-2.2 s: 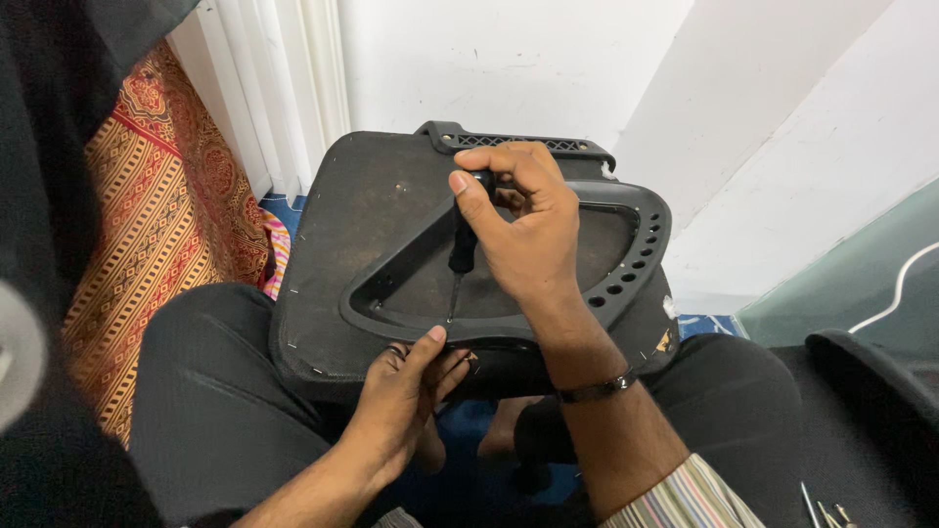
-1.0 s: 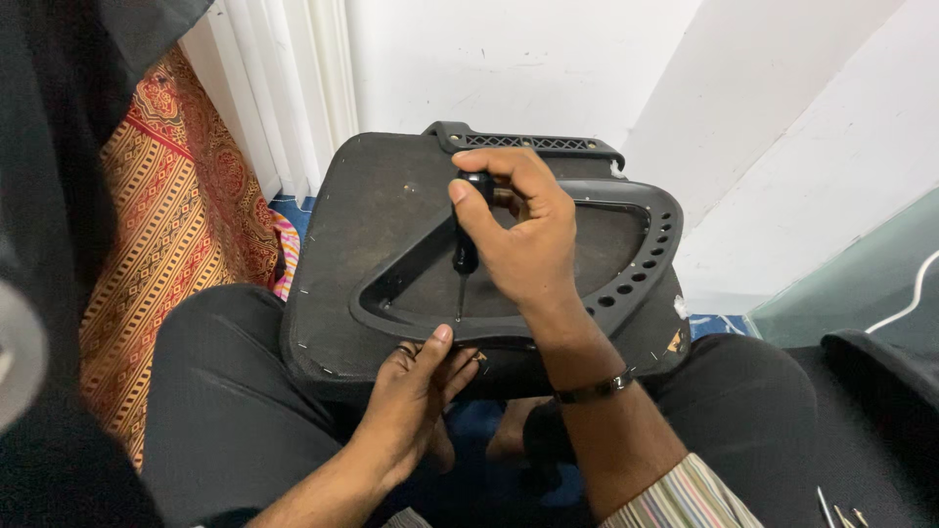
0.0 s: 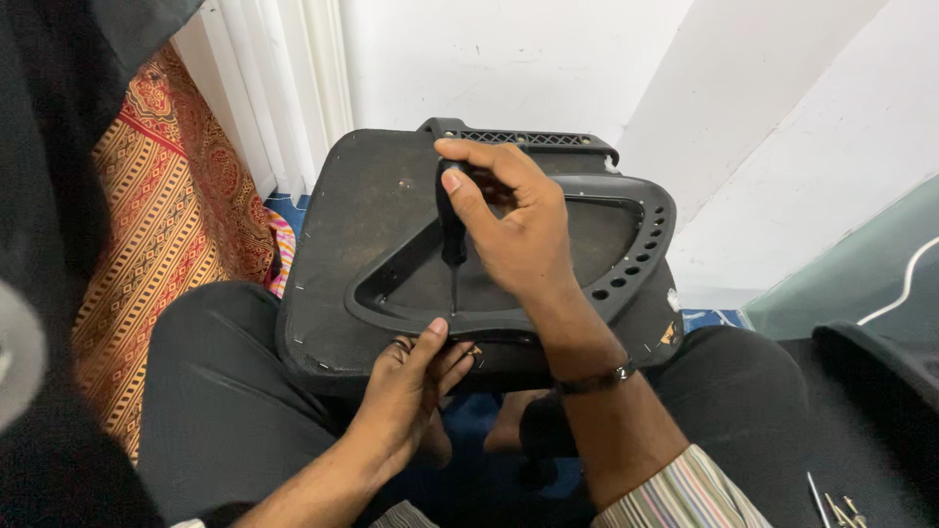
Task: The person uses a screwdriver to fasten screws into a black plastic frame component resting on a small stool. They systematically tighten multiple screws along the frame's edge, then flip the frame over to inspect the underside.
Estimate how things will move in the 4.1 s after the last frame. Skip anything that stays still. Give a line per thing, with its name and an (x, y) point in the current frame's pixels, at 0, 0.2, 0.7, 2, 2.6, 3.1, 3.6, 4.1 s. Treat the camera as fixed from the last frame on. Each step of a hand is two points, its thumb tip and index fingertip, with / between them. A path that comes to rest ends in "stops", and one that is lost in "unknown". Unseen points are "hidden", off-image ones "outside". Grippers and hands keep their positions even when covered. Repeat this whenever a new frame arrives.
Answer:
black-handled screwdriver: (453, 238) (460, 239) (466, 237) (473, 227) (483, 225) (474, 233) (481, 231) (528, 146)
right hand: (451, 179)/(447, 153) (451, 178)/(450, 152) (462, 174)/(457, 145) (482, 161)/(476, 125) (492, 159)/(492, 130) (471, 177)/(471, 133) (488, 172)/(501, 125) (515, 119)/(518, 86)

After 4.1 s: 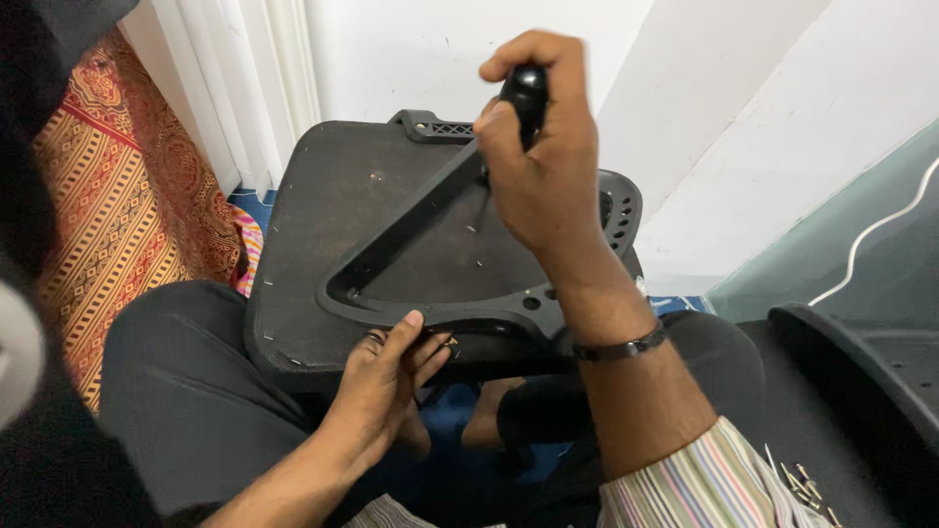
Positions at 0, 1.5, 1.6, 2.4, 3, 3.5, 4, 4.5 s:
black-handled screwdriver: (506, 139) (462, 245) (484, 206) (595, 187) (690, 195) (661, 285) (631, 322) (598, 326)
black plastic armrest frame: (487, 246) (491, 248) (491, 248) (500, 250) (500, 250) (505, 252) (493, 255) (502, 270)
small screw: hidden hidden hidden (530, 276) (505, 271) hidden hidden hidden
left hand: (410, 312)/(427, 328) (416, 318)/(433, 333) (414, 317)/(432, 336) (474, 317)/(445, 345) (502, 265)/(503, 265) (481, 324)/(481, 268) (383, 311)/(405, 277) (449, 292)/(464, 307)
right hand: (493, 112)/(496, 79) (453, 263)/(443, 252) (462, 225)/(455, 210) (643, 101)/(639, 76) (712, 118)/(713, 100) (599, 304)/(577, 255) (554, 357)/(542, 303) (500, 363)/(527, 318)

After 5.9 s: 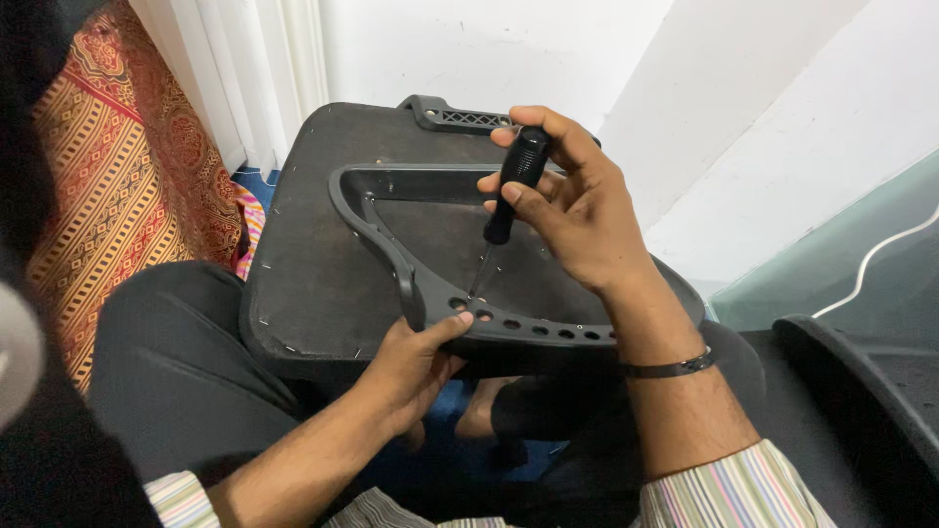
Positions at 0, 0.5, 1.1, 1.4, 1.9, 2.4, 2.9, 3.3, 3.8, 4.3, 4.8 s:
black-handled screwdriver: (505, 213) (498, 213) (484, 219) (490, 218) (494, 219) (493, 218) (493, 218) (493, 217) (498, 215) (503, 215) (514, 215)
right hand: (505, 190)/(512, 115) (500, 169)/(505, 121) (495, 147)/(488, 129) (504, 139)/(496, 130) (505, 138)/(494, 127) (505, 143)/(502, 128) (516, 141)/(500, 124) (511, 143)/(504, 116) (522, 136)/(516, 114) (533, 137)/(518, 116) (551, 138)/(530, 123)

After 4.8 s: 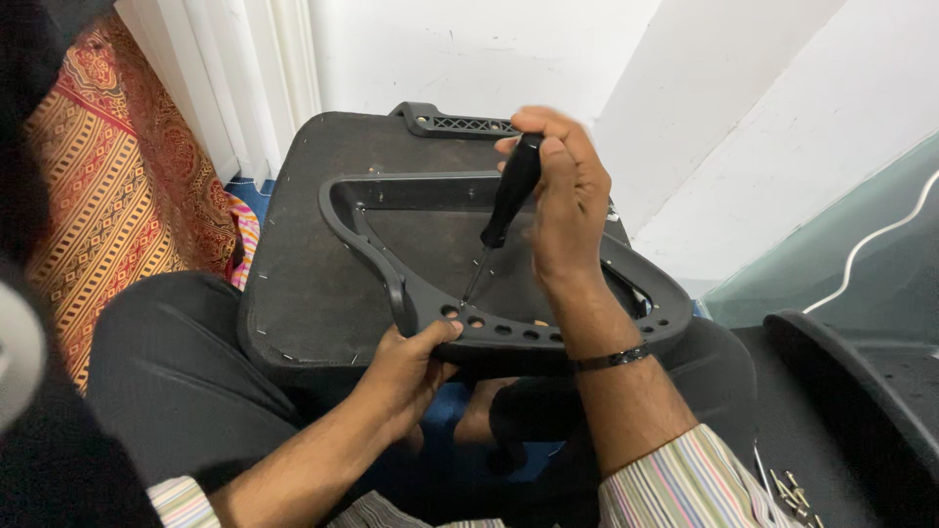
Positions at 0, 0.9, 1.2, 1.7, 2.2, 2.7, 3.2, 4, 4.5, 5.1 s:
black-handled screwdriver: (502, 217) (509, 212) (550, 182) (581, 180) (618, 184) (636, 188) (670, 188) (681, 339) (631, 342) (604, 344)
small screw: (462, 304) (465, 301) (484, 282) (495, 277) (505, 272) (512, 264) (483, 270) hidden hidden hidden
left hand: (456, 323)/(459, 325) (452, 319)/(457, 322) (457, 321)/(449, 353) (473, 300)/(465, 278) (508, 270)/(509, 263) (525, 275)/(521, 274) (487, 263)/(478, 246) (522, 341)/(552, 382) (504, 327)/(529, 367) (471, 327)/(484, 337)
right hand: (535, 142)/(515, 127) (559, 134)/(546, 99) (611, 109)/(597, 67) (668, 108)/(653, 60) (711, 121)/(700, 72) (734, 133)/(727, 88) (775, 134)/(774, 87) (584, 351)/(615, 346) (533, 350)/(557, 337) (514, 294)/(530, 301)

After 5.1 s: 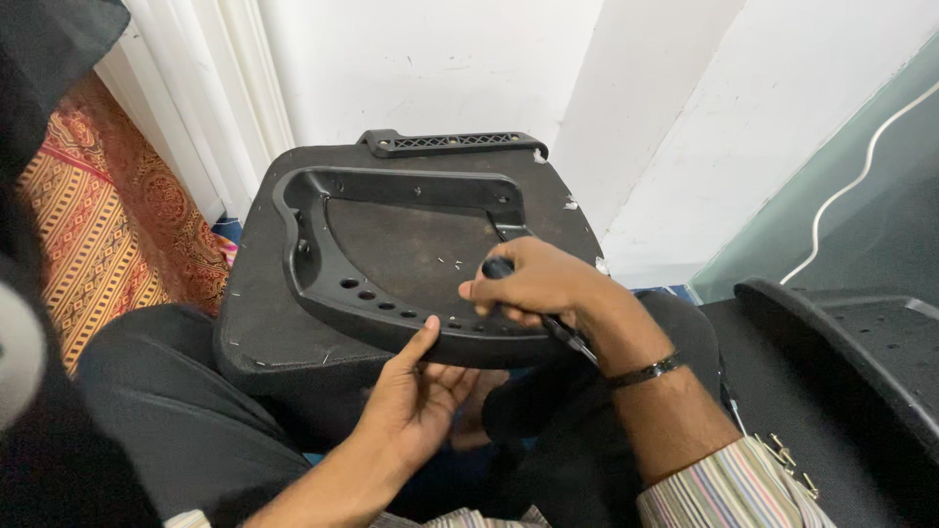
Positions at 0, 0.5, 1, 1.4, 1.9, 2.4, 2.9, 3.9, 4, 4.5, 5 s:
black-handled screwdriver: (555, 323) (478, 221) (473, 227) (464, 226) (437, 232) (445, 232) (449, 229) (442, 229) (448, 228) (442, 228) (451, 225)
left hand: (432, 325)/(448, 333) (436, 329)/(445, 337) (436, 331)/(452, 337) (436, 333)/(452, 341) (436, 335)/(453, 342) (436, 338)/(448, 348) (438, 335)/(451, 346) (437, 237)/(447, 200) (450, 240)/(445, 207) (457, 239)/(448, 211) (467, 241)/(451, 200)
right hand: (464, 286)/(482, 291) (478, 178)/(497, 109) (464, 190)/(483, 125) (456, 189)/(469, 118) (411, 198)/(414, 138) (432, 171)/(418, 141) (444, 163)/(429, 130) (443, 162)/(418, 138) (442, 164)/(424, 135) (440, 172)/(427, 136) (459, 166)/(442, 130)

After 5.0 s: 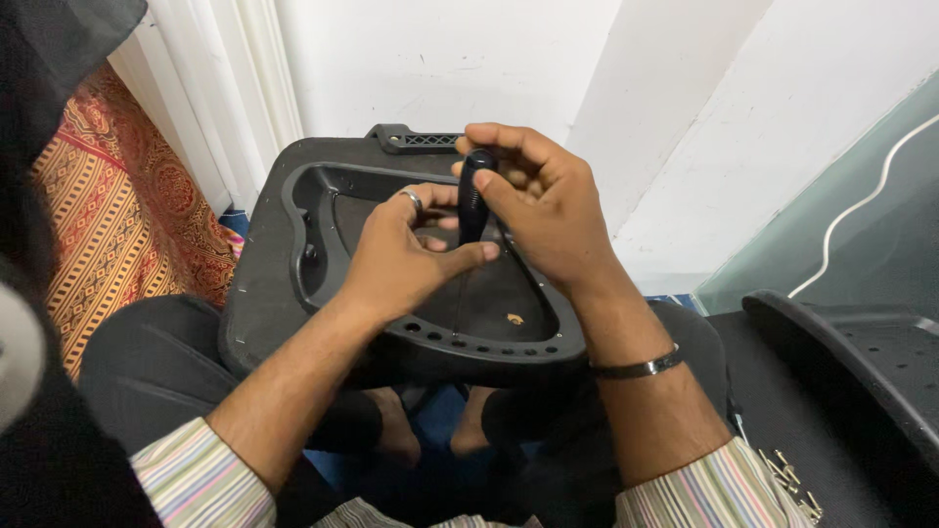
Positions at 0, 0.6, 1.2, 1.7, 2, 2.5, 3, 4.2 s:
black-handled screwdriver: (471, 235) (466, 234) (464, 235) (469, 232) (506, 199) (578, 170) (618, 201) (520, 336)
small screw: (455, 334) (455, 334) (455, 334) (455, 334) (467, 302) (470, 277) hidden hidden
left hand: (486, 251)/(472, 209) (493, 252)/(469, 223) (484, 252)/(462, 217) (479, 246)/(454, 212) (455, 280)/(461, 248) (461, 277)/(469, 267) (426, 303)/(398, 337) (391, 327)/(419, 339)
right hand: (483, 176)/(468, 140) (478, 176)/(465, 138) (474, 172)/(463, 129) (466, 184)/(463, 126) (522, 133)/(526, 79) (613, 104)/(635, 51) (570, 201)/(577, 186) (444, 318)/(447, 281)

